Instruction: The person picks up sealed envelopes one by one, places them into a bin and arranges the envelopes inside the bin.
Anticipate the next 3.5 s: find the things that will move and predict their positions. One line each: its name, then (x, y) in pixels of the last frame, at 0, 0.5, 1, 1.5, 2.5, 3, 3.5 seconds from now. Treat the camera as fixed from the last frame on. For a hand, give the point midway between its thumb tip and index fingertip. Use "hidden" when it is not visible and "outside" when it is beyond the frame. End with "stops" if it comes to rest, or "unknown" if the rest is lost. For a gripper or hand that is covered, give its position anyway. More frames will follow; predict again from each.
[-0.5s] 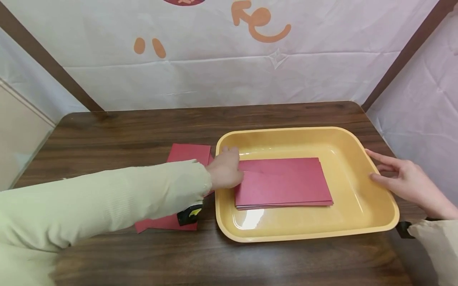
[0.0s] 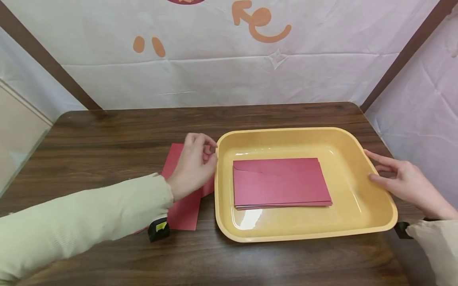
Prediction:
red envelope: (182, 184) (182, 185) (180, 184) (174, 181) (176, 170) stops
left hand: (206, 152) (178, 174) (174, 182) (167, 180) (146, 169) (148, 170) (134, 174)

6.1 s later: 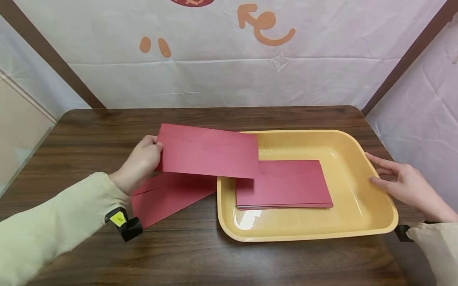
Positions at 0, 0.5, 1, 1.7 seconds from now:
red envelope: (208, 152) (238, 158) (260, 163) hidden
left hand: (155, 144) (188, 153) (211, 162) unknown

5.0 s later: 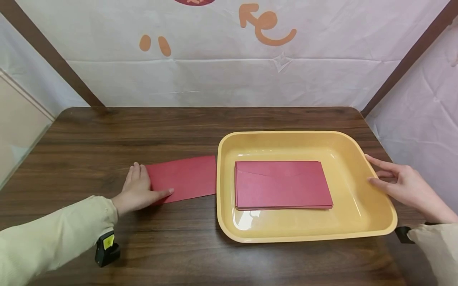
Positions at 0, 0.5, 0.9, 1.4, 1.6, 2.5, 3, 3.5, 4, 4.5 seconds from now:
red envelope: (179, 180) (178, 180) (177, 179) (176, 179) (174, 179) (170, 176) (171, 164) (171, 152) (202, 157) (229, 165)
left hand: (148, 178) (148, 172) (139, 182) (137, 182) (136, 180) (118, 172) unknown

